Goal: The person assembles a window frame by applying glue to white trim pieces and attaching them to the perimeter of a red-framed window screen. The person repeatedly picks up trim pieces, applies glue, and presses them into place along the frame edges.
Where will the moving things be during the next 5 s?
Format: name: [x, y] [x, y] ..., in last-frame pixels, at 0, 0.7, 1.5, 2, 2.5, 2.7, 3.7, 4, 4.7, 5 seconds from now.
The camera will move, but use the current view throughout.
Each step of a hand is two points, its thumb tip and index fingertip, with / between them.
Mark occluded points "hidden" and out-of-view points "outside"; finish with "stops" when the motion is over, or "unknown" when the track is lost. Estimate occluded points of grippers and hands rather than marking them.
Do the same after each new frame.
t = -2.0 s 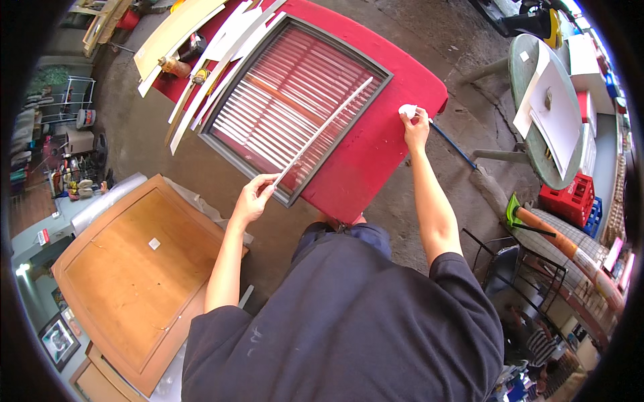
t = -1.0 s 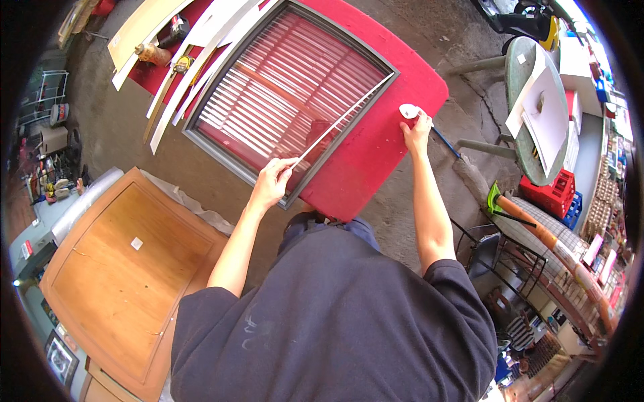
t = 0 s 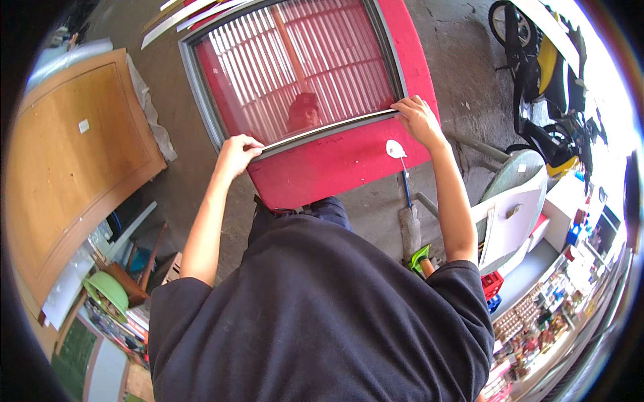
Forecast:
narrow white trim strip: [327, 128] [328, 130] [319, 135] [315, 135] [315, 136] [315, 137] [319, 133] [317, 134] [321, 134] [300, 140]
left hand: [259, 152]/[260, 145] [260, 155]/[261, 147] [253, 174]/[246, 160] [250, 167]/[247, 160] [253, 165]/[225, 147] [253, 165]/[228, 148] [245, 165]/[241, 158] stops
right hand: [399, 118]/[395, 106] [401, 117]/[398, 109] [404, 116]/[399, 108] [382, 130]/[379, 111] [268, 163]/[263, 156] [254, 171]/[246, 163] [401, 119]/[397, 114] [399, 119]/[394, 112] [259, 160]/[258, 157] [309, 144]/[308, 141]

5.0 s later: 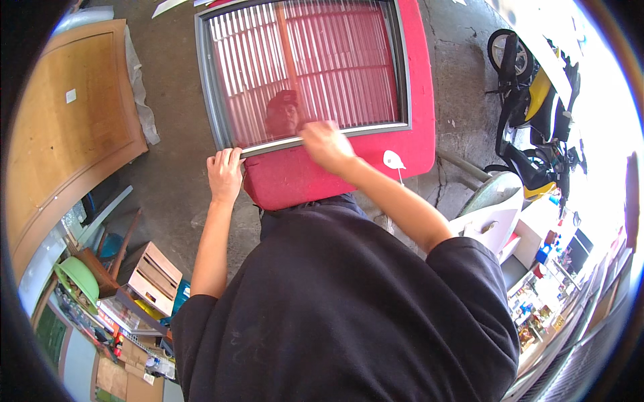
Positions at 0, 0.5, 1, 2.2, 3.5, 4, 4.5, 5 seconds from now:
narrow white trim strip: [300, 140] [321, 135] [326, 137] [328, 145] [338, 141] [334, 138] [333, 139] [329, 142]
left hand: [242, 159]/[239, 149] [240, 159]/[237, 149] [302, 159]/[291, 140] [379, 144]/[377, 132] [388, 138]/[389, 130] [383, 142]/[385, 125] [378, 144]/[382, 132] [378, 144]/[379, 132]
right hand: [308, 145]/[307, 141] [403, 123]/[401, 117] [409, 127]/[407, 121] [404, 132]/[404, 127] [404, 146]/[400, 131] [404, 138]/[404, 129] [400, 142]/[397, 133] [404, 144]/[395, 128]

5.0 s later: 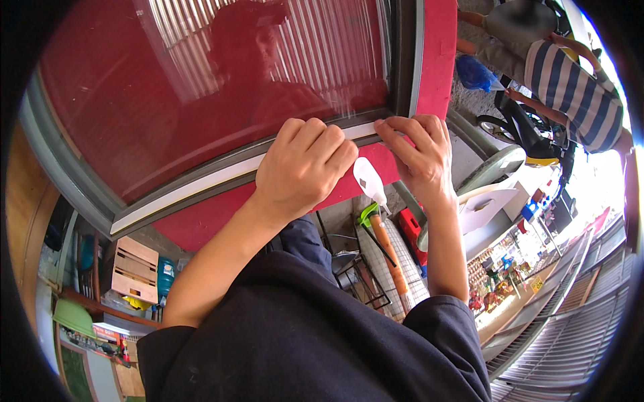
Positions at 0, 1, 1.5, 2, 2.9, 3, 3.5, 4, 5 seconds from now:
narrow white trim strip: [252, 165] [267, 156] [214, 178] [202, 187] [220, 172] [226, 166] [223, 160] [218, 147] [75, 284]
gray frame with glass pane: [226, 78] [226, 78] [226, 78] [226, 78] [226, 78] [226, 78] [226, 78] [191, 13] hidden
left hand: [345, 156]/[347, 139] [261, 178]/[254, 149] [140, 223]/[124, 217] [146, 219]/[102, 225] [141, 215]/[126, 210] [141, 213]/[126, 210] [141, 205]/[126, 207] [227, 157]/[241, 146] [76, 232]/[85, 219]
right hand: [395, 150]/[381, 124] [402, 142]/[405, 119] [353, 148]/[344, 131] [179, 214]/[162, 198] [310, 154]/[299, 141] [366, 138]/[356, 123] [374, 125]/[369, 117] unknown

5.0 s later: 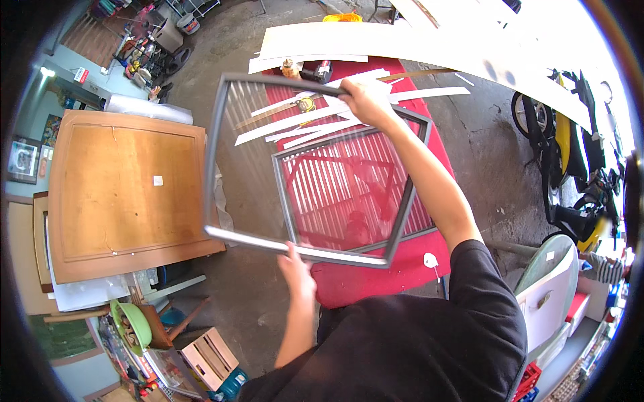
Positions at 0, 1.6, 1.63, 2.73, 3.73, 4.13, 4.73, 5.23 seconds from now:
gray frame with glass pane: [310, 169] [356, 196] stops
narrow white trim strip: hidden hidden hidden [363, 144] [470, 353] [469, 340] [430, 326] [432, 313]
left hand: [288, 242]/[292, 243] [356, 139]/[353, 133] [356, 137]/[353, 132] [325, 156]/[328, 146] [445, 356]/[451, 347] [476, 359]/[482, 356] [435, 350]/[442, 344] [432, 330]/[447, 316]
right hand: [341, 96]/[346, 91] [363, 255]/[369, 259] [363, 254]/[369, 260] [387, 260]/[384, 257] [495, 362]/[498, 348] [489, 374]/[489, 368] [469, 368]/[469, 363] [469, 319]/[464, 311]

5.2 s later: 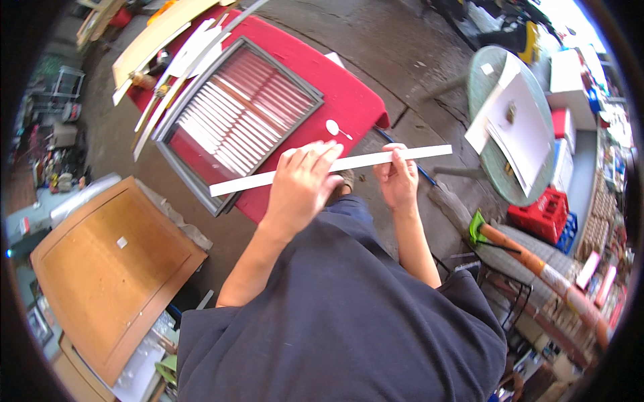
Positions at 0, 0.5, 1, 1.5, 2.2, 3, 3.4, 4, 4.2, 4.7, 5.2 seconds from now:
white glue bottle: [332, 127] [332, 127] [332, 127] [332, 127] [332, 127] [332, 127] [332, 127] [344, 129] [356, 134] [415, 163] [414, 186]
narrow white trim strip: [337, 165] [360, 116] [345, 121] [352, 172] [410, 209] [417, 136] [228, 113] [220, 135] [242, 122] [328, 93] [361, 105]
left hand: [343, 181]/[342, 154] [400, 187]/[400, 177] [378, 186]/[376, 177] [265, 194]/[270, 199] [324, 180]/[329, 203] [340, 192]/[342, 176] [245, 170]/[256, 148] [239, 175]/[242, 155] [251, 160]/[257, 142] [316, 122]/[328, 107] [345, 123]/[357, 114]
right hand: [400, 152]/[388, 147] [431, 100]/[420, 97] [425, 98]/[412, 95] [437, 139]/[425, 139] [482, 208]/[473, 202] [467, 110]/[445, 109] [350, 144]/[358, 128] [341, 133]/[343, 127] [358, 139]/[355, 128] [424, 170]/[420, 154] [427, 192]/[418, 164]

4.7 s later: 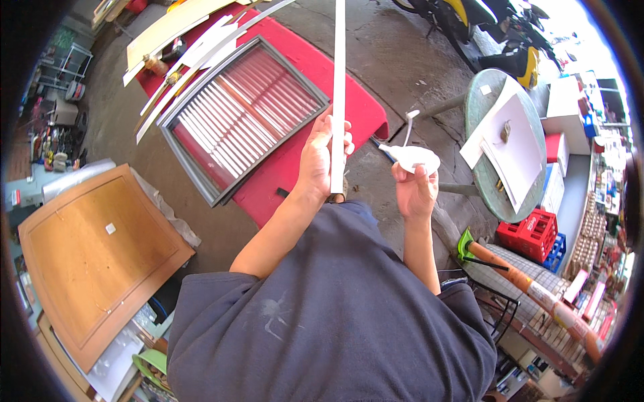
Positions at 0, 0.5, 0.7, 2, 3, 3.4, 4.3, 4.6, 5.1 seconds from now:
white glue bottle: [415, 159] [415, 176] [410, 178] [404, 181] [416, 164] [430, 149] [474, 113] [490, 98] [513, 82]
narrow white trim strip: [339, 92] [368, 105] [369, 108] hidden [375, 106] [383, 111] [406, 115] [410, 116] [418, 117]
left hand: [325, 117]/[337, 106] [353, 120]/[364, 114] [353, 121]/[366, 114] unknown
right hand: [422, 168]/[419, 154] [425, 185]/[417, 161] [412, 185]/[410, 165] [405, 190]/[404, 170] [415, 169]/[414, 150] [429, 152]/[429, 134] [475, 112]/[473, 103] [490, 97]/[486, 87] [514, 80]/[510, 72]

